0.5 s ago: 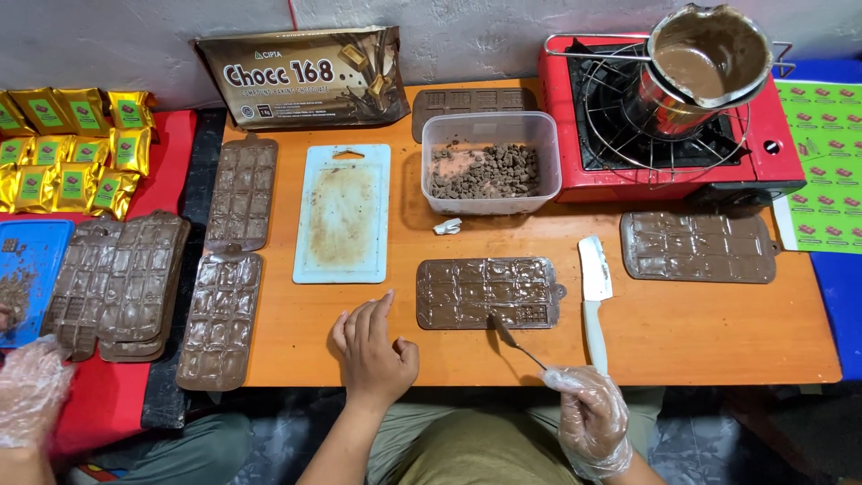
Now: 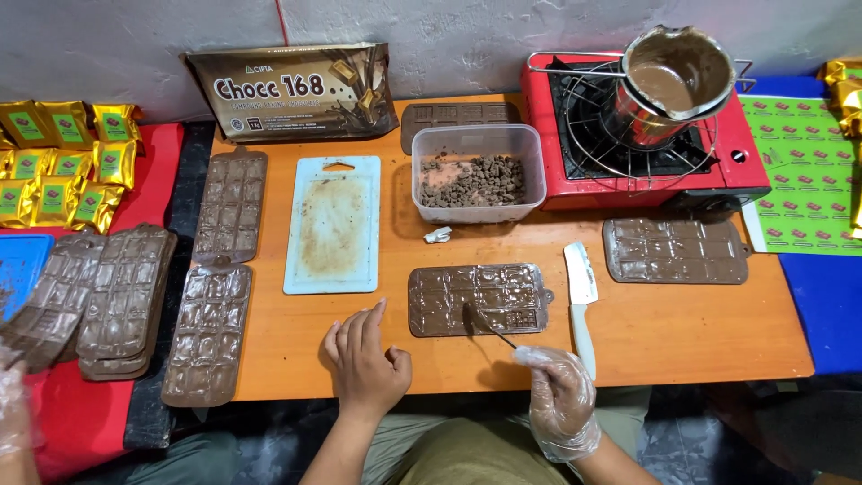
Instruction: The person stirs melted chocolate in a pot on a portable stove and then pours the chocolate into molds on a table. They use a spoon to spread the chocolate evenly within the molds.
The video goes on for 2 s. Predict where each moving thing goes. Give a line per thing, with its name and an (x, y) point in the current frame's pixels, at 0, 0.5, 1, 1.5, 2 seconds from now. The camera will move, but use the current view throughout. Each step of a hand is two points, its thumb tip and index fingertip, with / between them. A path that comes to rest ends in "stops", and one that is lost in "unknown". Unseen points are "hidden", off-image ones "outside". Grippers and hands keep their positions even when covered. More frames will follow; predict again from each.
chocolate-coated metal spoon: (494, 331) (549, 315) (536, 298) (525, 285) (519, 310)
left hand: (392, 351)/(382, 304) (392, 351)/(382, 305) (390, 352)/(380, 305) (390, 352)/(380, 306) (410, 341)/(380, 303)
right hand: (537, 367)/(533, 355) (600, 358)/(607, 337) (607, 307)/(595, 308) (569, 307)/(561, 300) (569, 330)/(557, 323)

